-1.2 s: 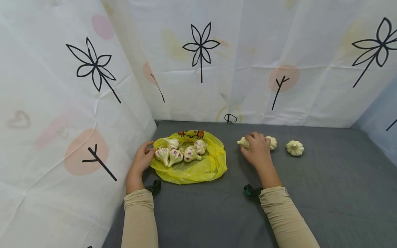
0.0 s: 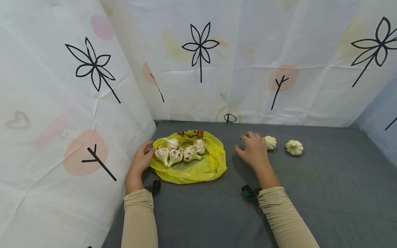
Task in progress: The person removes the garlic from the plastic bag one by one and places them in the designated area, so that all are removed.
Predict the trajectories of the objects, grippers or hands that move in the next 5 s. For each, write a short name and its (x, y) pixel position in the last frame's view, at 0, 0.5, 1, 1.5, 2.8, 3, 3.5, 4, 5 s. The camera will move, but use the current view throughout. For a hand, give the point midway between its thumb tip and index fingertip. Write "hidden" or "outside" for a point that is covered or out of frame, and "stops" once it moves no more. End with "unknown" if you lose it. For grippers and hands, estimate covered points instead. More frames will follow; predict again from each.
purple-streaked garlic bulb: (190, 154) (190, 154) (190, 154) (190, 154) (189, 156) (189, 155) (198, 148) (214, 144) (250, 143)
right hand: (238, 143) (213, 148) (192, 153) (188, 155) (187, 160) (187, 159) (197, 150) (211, 147) (250, 146)

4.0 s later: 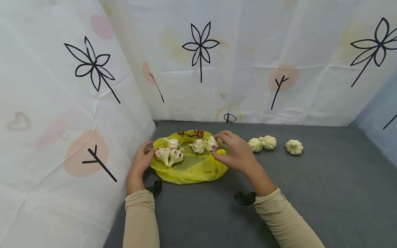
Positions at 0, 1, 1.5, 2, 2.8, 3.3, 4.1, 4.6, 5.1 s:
purple-streaked garlic bulb: (214, 144) (250, 143) (268, 140) (287, 137) (312, 136) (321, 141) (315, 148) stops
right hand: (212, 147) (251, 146) (270, 143) (288, 139) (315, 136) (323, 141) (314, 147) (313, 148) (311, 149)

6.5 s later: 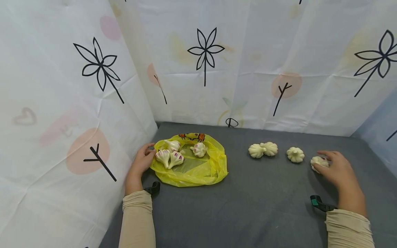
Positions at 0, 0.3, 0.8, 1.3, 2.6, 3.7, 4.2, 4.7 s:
right hand: (316, 158) (316, 158) (314, 152) (304, 150) (279, 147) (227, 146) (207, 144) (198, 141)

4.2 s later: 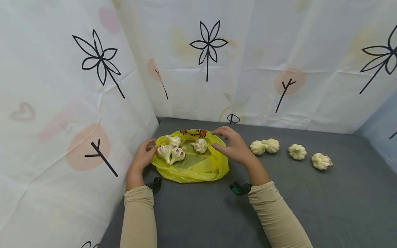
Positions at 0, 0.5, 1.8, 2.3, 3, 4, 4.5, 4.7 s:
purple-streaked garlic bulb: (200, 145) (200, 145) (199, 145) (199, 146) (200, 147) (209, 145) (214, 146) (217, 147)
right hand: (210, 140) (200, 137) (195, 146) (195, 146) (197, 148) (208, 146) (213, 148) (216, 149)

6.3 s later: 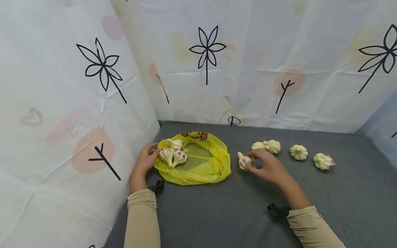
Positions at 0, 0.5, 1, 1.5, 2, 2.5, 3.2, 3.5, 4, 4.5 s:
purple-streaked garlic bulb: (245, 162) (244, 163) (246, 163) (250, 163) (255, 163) (259, 163) stops
right hand: (245, 164) (245, 165) (243, 166) (248, 164) (252, 164) (256, 163) (258, 161) (255, 158) (237, 154) (217, 153)

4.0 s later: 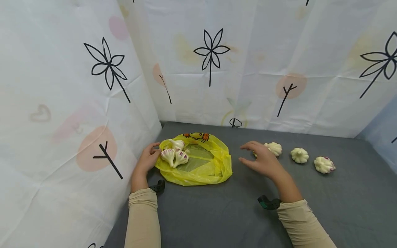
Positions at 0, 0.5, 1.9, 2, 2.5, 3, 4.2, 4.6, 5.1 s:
purple-streaked garlic bulb: (181, 158) (181, 158) (180, 158) (181, 158) (181, 156) (182, 158) (191, 153) (202, 150) (219, 149)
right hand: (239, 156) (219, 154) (183, 157) (182, 157) (180, 156) (179, 157) (189, 150) (201, 147) (220, 146)

